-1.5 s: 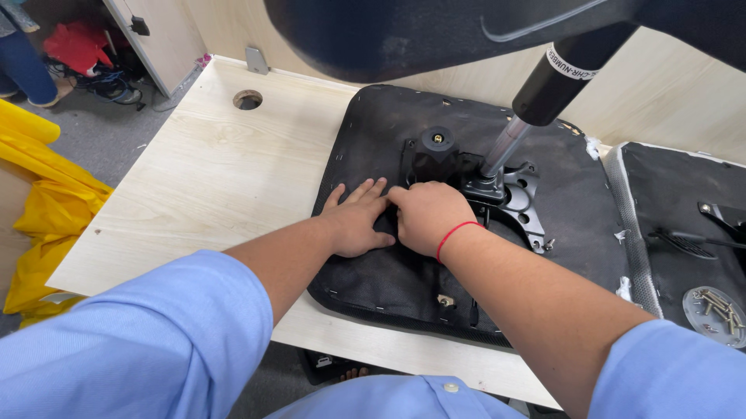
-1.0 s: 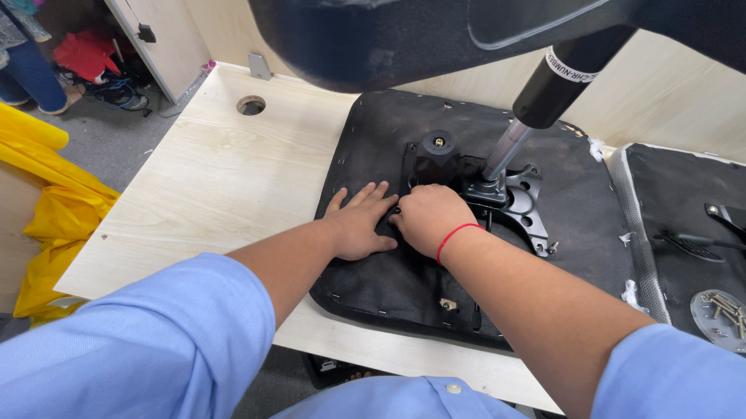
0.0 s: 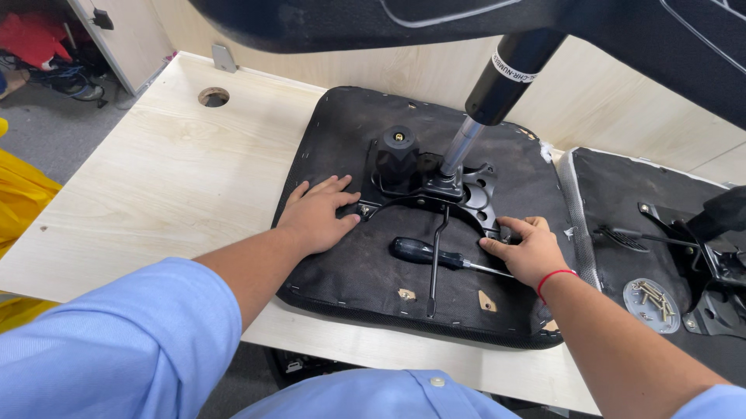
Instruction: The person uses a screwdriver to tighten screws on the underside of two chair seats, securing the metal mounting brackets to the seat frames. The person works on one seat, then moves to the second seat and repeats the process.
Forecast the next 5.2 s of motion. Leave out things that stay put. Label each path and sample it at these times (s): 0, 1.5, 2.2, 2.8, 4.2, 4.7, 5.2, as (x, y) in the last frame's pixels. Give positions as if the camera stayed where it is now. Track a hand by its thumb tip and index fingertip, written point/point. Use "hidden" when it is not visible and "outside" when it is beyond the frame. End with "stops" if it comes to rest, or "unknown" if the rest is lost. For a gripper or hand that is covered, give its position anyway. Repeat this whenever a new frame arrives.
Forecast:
black-handled screwdriver: (445, 258) (499, 252) (467, 194) (559, 219) (529, 233) (528, 232) (530, 203)
right hand: (481, 243)/(496, 224) (496, 260)/(480, 223) (459, 213)/(456, 177) (537, 225)/(538, 211) (499, 244)/(504, 222) (500, 245)/(505, 225) (509, 189)/(510, 184)

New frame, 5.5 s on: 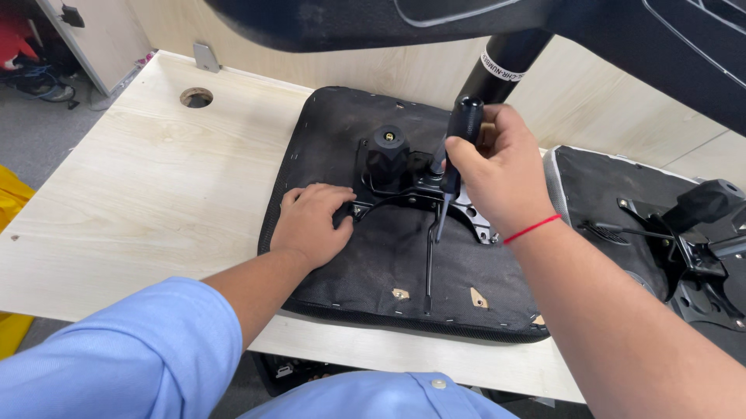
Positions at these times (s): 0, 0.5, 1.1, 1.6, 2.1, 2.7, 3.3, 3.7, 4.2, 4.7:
black-handled screwdriver: (457, 161) (409, 146) (379, 158) (367, 153) (365, 160) (361, 157) (368, 158) (368, 157) (380, 164) (383, 158)
left hand: (349, 220)/(353, 198) (353, 219)/(352, 211) (353, 218)/(350, 210) (354, 220)/(350, 214) (352, 220)/(349, 213) (355, 221)/(350, 209) (376, 175)/(376, 161) (371, 173)/(370, 159) (390, 182)/(389, 153) (389, 177)/(382, 145)
right hand: (455, 142)/(463, 118) (414, 139)/(446, 95) (381, 153)/(397, 106) (371, 129)/(377, 108) (360, 134)/(378, 120) (359, 122)/(376, 117) (382, 125)/(387, 112) (380, 122)/(380, 112) (390, 125)/(402, 125) (395, 128)/(398, 112)

